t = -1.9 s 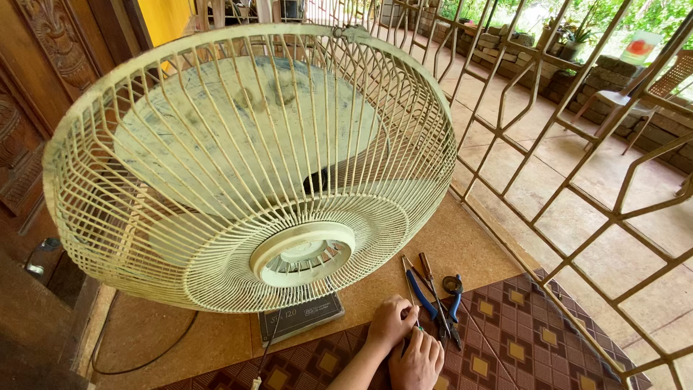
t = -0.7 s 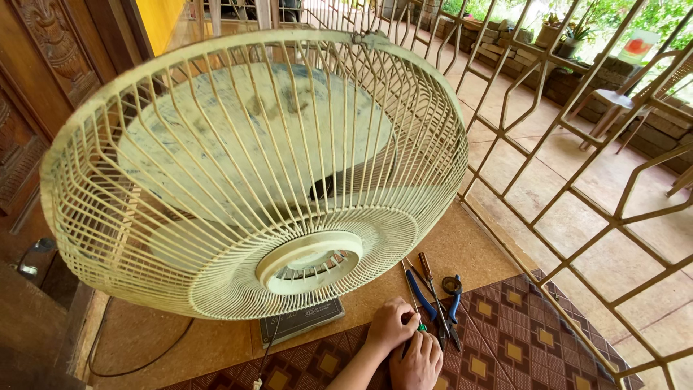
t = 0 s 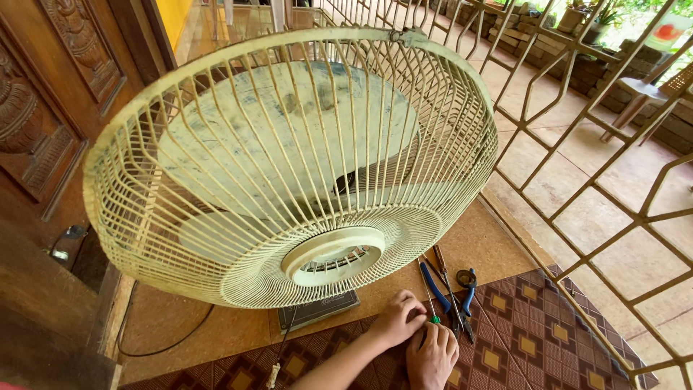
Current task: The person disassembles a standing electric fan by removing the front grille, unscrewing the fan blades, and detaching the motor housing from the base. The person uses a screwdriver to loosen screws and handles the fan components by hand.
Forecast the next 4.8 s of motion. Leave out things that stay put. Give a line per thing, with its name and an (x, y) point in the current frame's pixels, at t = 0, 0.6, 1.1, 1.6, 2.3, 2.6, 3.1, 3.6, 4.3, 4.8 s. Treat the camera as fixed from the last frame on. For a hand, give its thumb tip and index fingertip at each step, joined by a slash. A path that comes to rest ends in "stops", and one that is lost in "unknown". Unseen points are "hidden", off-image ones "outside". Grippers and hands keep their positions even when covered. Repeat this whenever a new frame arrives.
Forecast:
cream electric fan: (303, 190) (303, 190) (303, 190) (303, 190) (303, 190) (303, 190) (303, 190) (303, 190) (320, 201) (352, 209)
left hand: (424, 319)/(420, 315) (281, 303)/(283, 301) (277, 298)/(270, 291) (300, 270)/(297, 260) (407, 325)/(424, 293) (404, 328)/(411, 314) (289, 304)/(277, 292) (121, 290)/(141, 258) (149, 303)/(174, 222) (186, 312)/(189, 247)
right hand: (420, 330)/(429, 325) (418, 330)/(425, 325) (417, 329)/(424, 324) (415, 325)/(421, 321) (412, 320)/(416, 312) (426, 319)/(429, 307) (416, 317)/(419, 312) (400, 311)/(412, 301) (462, 230)/(435, 208) (488, 224)/(458, 198)

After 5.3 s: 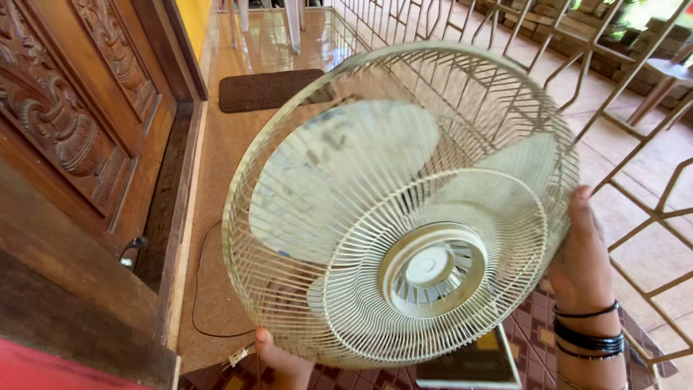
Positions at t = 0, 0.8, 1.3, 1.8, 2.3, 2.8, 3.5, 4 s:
cream electric fan: (409, 233) (322, 255) (314, 259) (304, 266) (306, 276) (309, 270) (303, 271) (302, 271)
left hand: (260, 329)/(281, 287) (218, 339)/(232, 323) (220, 338)/(233, 326) (212, 353)/(223, 342) (233, 371)/(244, 379) (252, 364)/outside (382, 351)/(389, 350) (381, 349)/(385, 345)
right hand: (587, 187)/(544, 177) (405, 173)/(415, 188) (379, 179)/(400, 196) (395, 239)/(423, 217) (398, 261)/(408, 236) (426, 303)/(423, 289) (405, 329)/(413, 303) (399, 331)/(408, 300)

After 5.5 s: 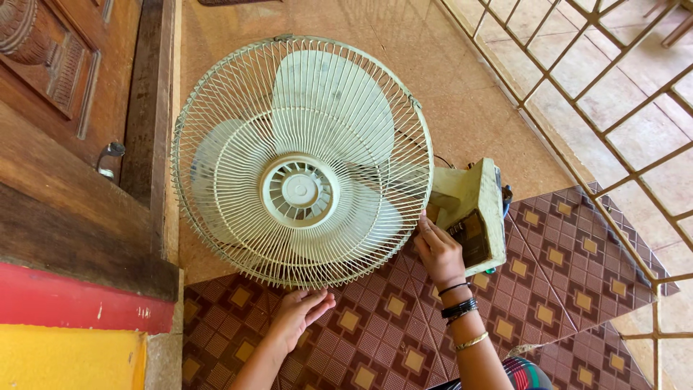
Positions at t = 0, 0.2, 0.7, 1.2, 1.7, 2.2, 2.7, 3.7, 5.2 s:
cream electric fan: (312, 182) (307, 180) (309, 182) (307, 180) (308, 179) (305, 175) (308, 170) (312, 169) (323, 173)
left hand: (323, 291)/(328, 294) (321, 292)/(325, 296) (272, 290)/(275, 290) (283, 285)/(284, 287) (285, 282)/(286, 284) (285, 281)/(284, 280) (285, 278)/(281, 281) (288, 280)/(285, 280) (225, 260)/(220, 247)
right hand: (418, 234)/(420, 211) (424, 229)/(434, 218) (425, 225)/(425, 219) (415, 223)/(422, 213) (415, 221)/(421, 210) (353, 274)/(391, 234) (312, 280)/(377, 249) (344, 276)/(376, 251) (349, 277)/(388, 251)

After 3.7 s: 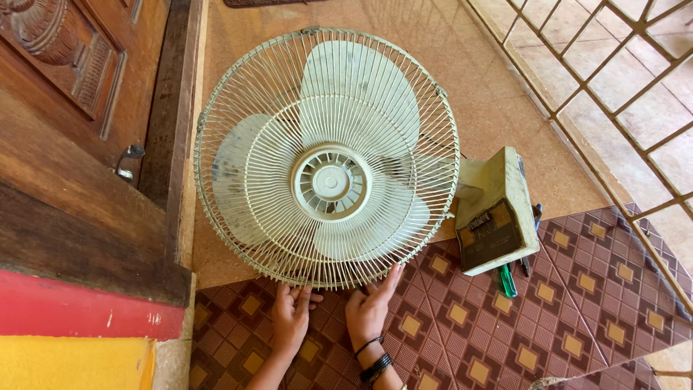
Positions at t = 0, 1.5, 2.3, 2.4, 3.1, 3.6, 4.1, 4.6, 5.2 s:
cream electric fan: (338, 174) (351, 179) (355, 180) (354, 182) (349, 183) (346, 190) (349, 190) (340, 192) (352, 194)
left hand: (308, 288)/(305, 287) (246, 263)/(242, 250) (254, 263)/(251, 263) (252, 262)/(250, 265) (206, 130)/(210, 123) (199, 131)/(212, 130) (188, 141)/(185, 142) (257, 56)/(259, 65) (331, 62)/(328, 64)
right hand: (365, 287)/(401, 263) (371, 289)/(414, 265) (371, 290)/(416, 267) (371, 289)/(416, 265) (375, 290)/(415, 268) (379, 290)/(415, 269) (399, 288)/(432, 269) (382, 131)/(399, 103) (341, 91)/(368, 53)

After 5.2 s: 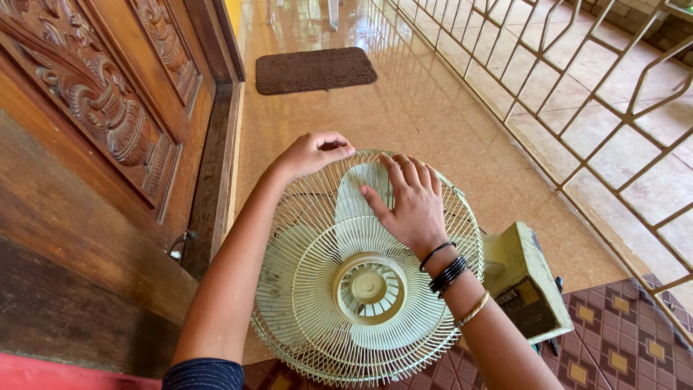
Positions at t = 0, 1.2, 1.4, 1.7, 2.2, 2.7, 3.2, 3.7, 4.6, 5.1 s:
orange and black handled screwdriver: hidden hidden hidden hidden hidden hidden hidden (546, 317) (498, 170) (422, 122)
left hand: (352, 155)/(349, 154) (360, 154)/(347, 156) (359, 154)/(347, 155) (361, 152)/(348, 155) (366, 150)/(355, 145) (420, 189)/(391, 154) (422, 187)/(394, 152) (431, 187)/(402, 151) (332, 143)/(336, 156) (338, 144)/(344, 152)
right hand: (364, 189)/(386, 154) (365, 190)/(387, 154) (363, 190)/(386, 154) (365, 189)/(387, 153) (504, 224)/(511, 206) (524, 318)/(537, 315) (524, 315)/(527, 310) (553, 309)/(545, 311) (441, 170)/(432, 173) (380, 136)/(374, 136)

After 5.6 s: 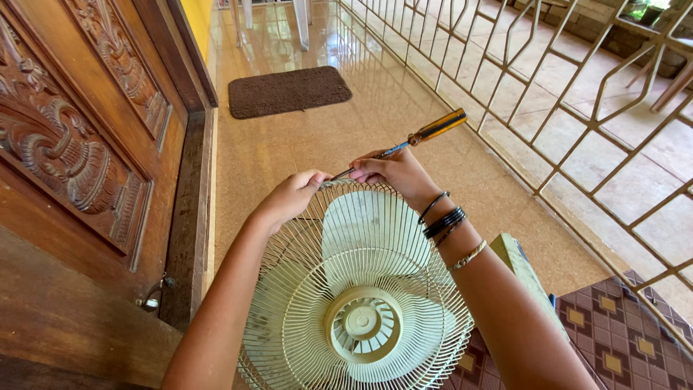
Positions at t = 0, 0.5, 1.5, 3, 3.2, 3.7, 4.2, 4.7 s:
orange and black handled screwdriver: (401, 146) (399, 146) (397, 186) (397, 176) (396, 167) (396, 166) (390, 162) (389, 167)
left hand: (323, 176)/(331, 182) (337, 174)/(341, 180) (319, 158)/(329, 185) (314, 150)/(344, 169) (317, 153)/(347, 171) (314, 148)/(346, 167) (316, 155)/(345, 174) (283, 137)/(299, 121)
right hand: (361, 164)/(353, 162) (354, 165)/(352, 167) (407, 194)/(395, 181) (409, 180)/(395, 175) (402, 168)/(394, 168) (405, 168)/(399, 167) (400, 163)/(413, 168) (391, 168)/(422, 168)

